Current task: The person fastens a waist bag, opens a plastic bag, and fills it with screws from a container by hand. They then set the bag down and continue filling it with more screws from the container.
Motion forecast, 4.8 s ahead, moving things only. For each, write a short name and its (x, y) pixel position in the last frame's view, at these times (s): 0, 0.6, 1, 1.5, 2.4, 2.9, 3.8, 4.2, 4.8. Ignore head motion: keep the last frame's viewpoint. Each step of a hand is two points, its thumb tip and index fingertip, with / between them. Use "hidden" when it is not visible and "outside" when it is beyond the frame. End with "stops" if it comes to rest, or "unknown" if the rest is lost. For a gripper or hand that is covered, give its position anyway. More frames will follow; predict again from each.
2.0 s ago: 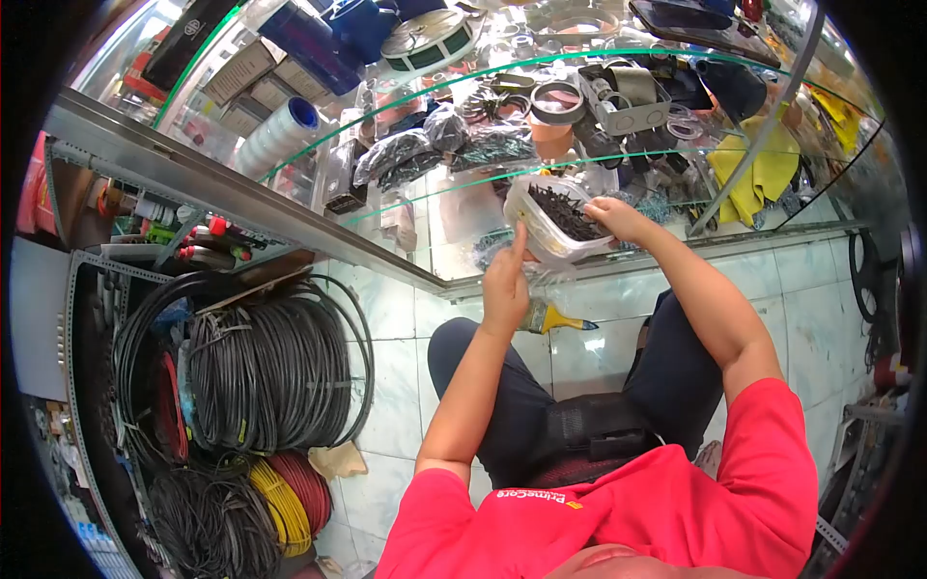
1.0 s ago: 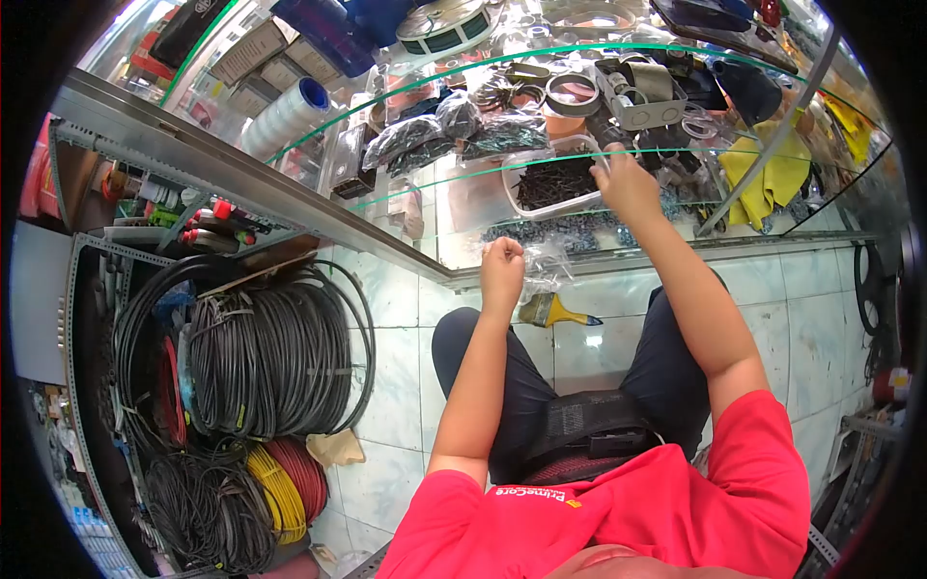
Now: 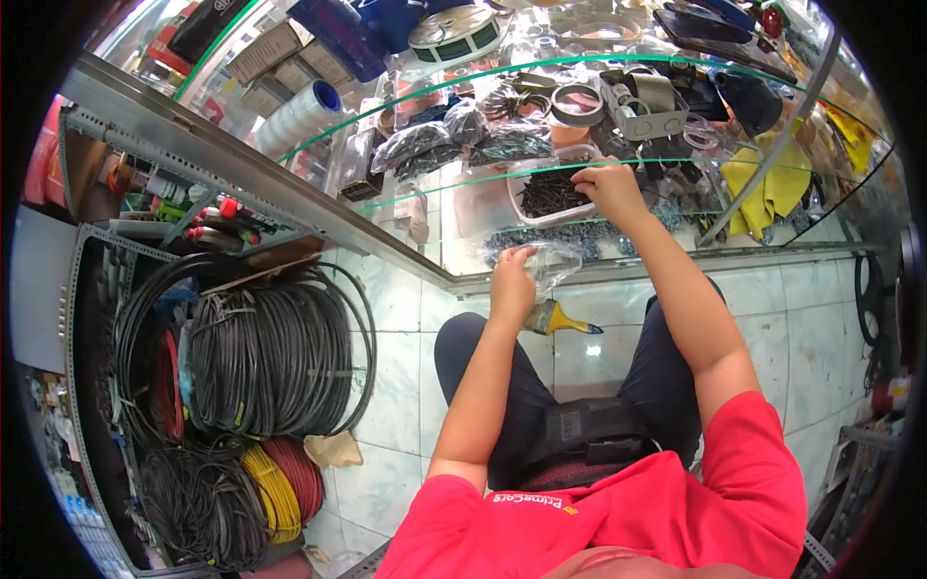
right hand: (579, 188)/(577, 181) (576, 172)/(578, 169) (568, 203)/(568, 199) (573, 185)/(573, 180) (556, 251)/(554, 244) (574, 185)/(574, 178) (552, 199)/(551, 194) (546, 191)/(544, 189) (542, 204)/(544, 197)

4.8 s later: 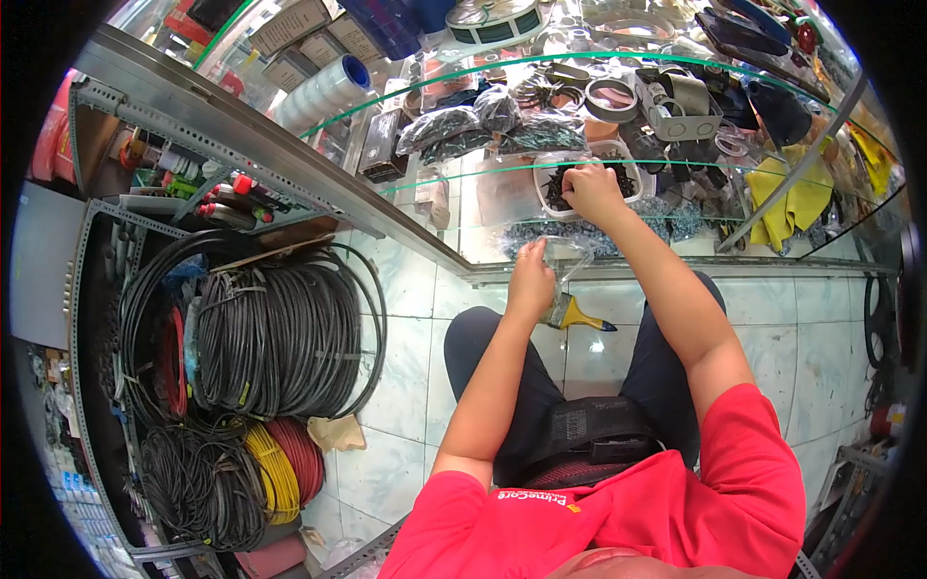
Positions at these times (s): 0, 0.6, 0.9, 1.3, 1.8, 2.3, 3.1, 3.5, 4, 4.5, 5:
right hand: (569, 197)/(570, 191) (550, 191)/(552, 184) (551, 193)/(548, 188) (570, 169)/(571, 163) (582, 209)/(575, 197) (583, 196)/(583, 188) (582, 203)/(576, 195) (599, 196)/(598, 188) (593, 167)/(589, 164) (591, 187)/(587, 186) (587, 196)/(582, 191)

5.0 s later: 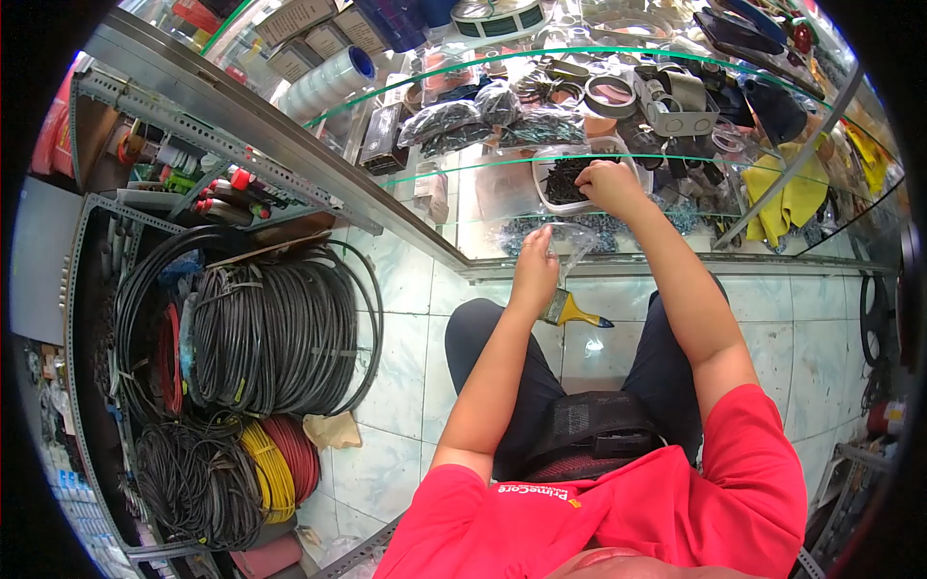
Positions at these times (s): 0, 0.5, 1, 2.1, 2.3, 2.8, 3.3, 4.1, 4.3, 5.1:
right hand: (586, 191)/(581, 185) (586, 179)/(586, 175) (579, 211)/(577, 206) (600, 191)/(600, 181) (598, 191)/(598, 180) (584, 186)/(589, 180) (585, 191)/(586, 184) (576, 197)/(572, 190) (586, 191)/(588, 184) (585, 188)/(584, 186)

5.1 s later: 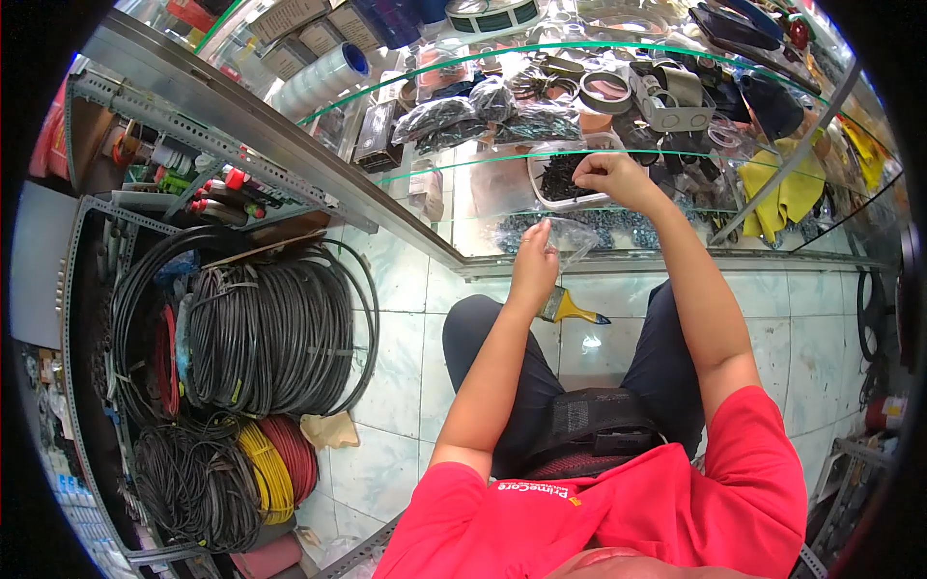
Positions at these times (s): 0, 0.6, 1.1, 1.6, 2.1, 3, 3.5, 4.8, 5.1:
right hand: (581, 184)/(580, 182) (585, 189)/(579, 181) (582, 193)/(580, 188) (565, 188)/(569, 182) (564, 197)/(566, 184) (573, 199)/(574, 190) (582, 240)/(578, 237) (623, 154)/(617, 147) (620, 156)/(618, 150)

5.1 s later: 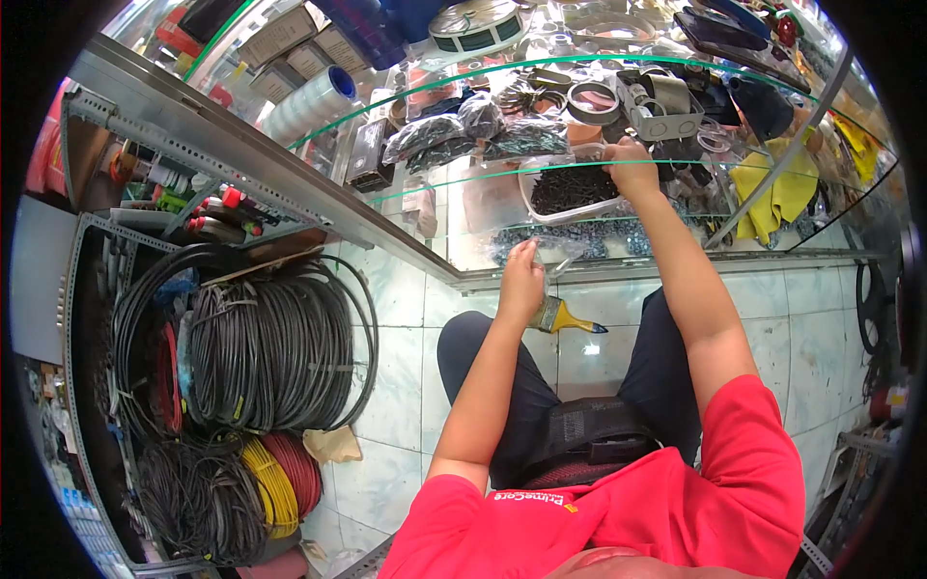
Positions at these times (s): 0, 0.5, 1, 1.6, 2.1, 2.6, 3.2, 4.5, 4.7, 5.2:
small clear plastic bag: (558, 258) (560, 253) (546, 251) (547, 260) (558, 274) (546, 262) (545, 272) (541, 271) (539, 263) (551, 257)
left hand: (529, 267)/(534, 238) (539, 265)/(538, 234) (537, 264)/(530, 233) (526, 267)/(517, 260) (529, 264)/(538, 248) (527, 257)/(529, 233) (522, 265)/(530, 248) (525, 259)/(528, 233) (519, 262)/(527, 235) (531, 265)/(537, 240)
right hand: (610, 166)/(608, 160) (579, 190)/(576, 187) (552, 234)/(545, 224) (573, 245)/(568, 245) (596, 257)/(587, 258) (577, 184)/(571, 172) (582, 173)/(581, 166) (538, 260)/(537, 259) (552, 257)/(534, 248) (571, 221)/(560, 219)

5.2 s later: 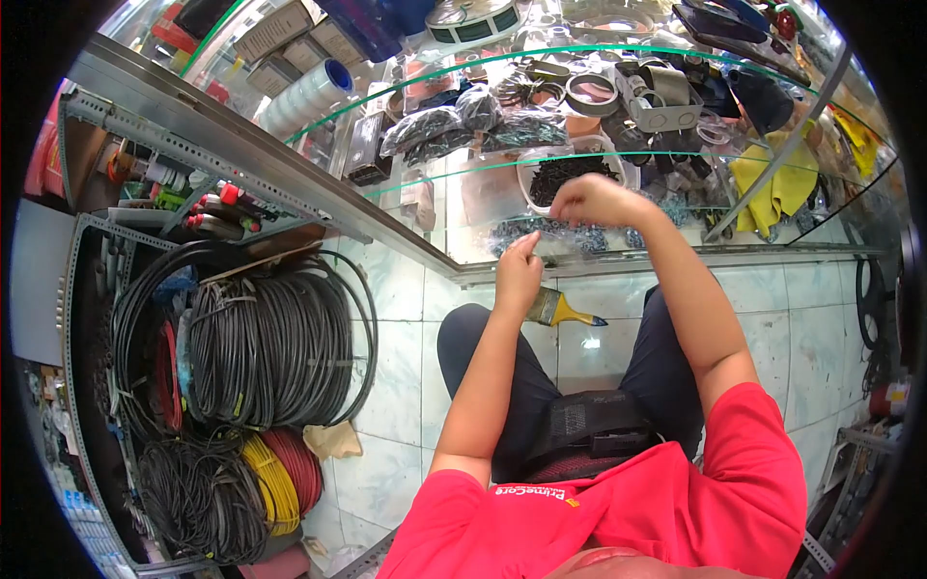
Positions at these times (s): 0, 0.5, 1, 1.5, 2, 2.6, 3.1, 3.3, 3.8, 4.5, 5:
small clear plastic bag: (550, 249) (545, 247) (546, 248) (544, 246) (547, 245) (551, 244) (540, 237) (540, 239) (556, 258) (519, 247) (531, 234)
left hand: (530, 257)/(536, 232) (527, 255)/(529, 230) (529, 255)/(530, 232) (526, 255)/(529, 231) (528, 254)/(530, 230) (527, 253)/(529, 224) (514, 250)/(514, 219) (521, 252)/(527, 220) (547, 248)/(542, 237) (493, 234)/(496, 224) (470, 228)/(472, 215)
right hand: (571, 213)/(559, 211) (589, 190)/(588, 181) (586, 190)/(588, 181) (587, 185)/(590, 177) (594, 184)/(597, 176) (564, 205)/(565, 201) (568, 232)/(557, 213) (565, 242)/(555, 223) (553, 241)/(551, 234) (557, 262)/(554, 249) (593, 230)/(591, 226)

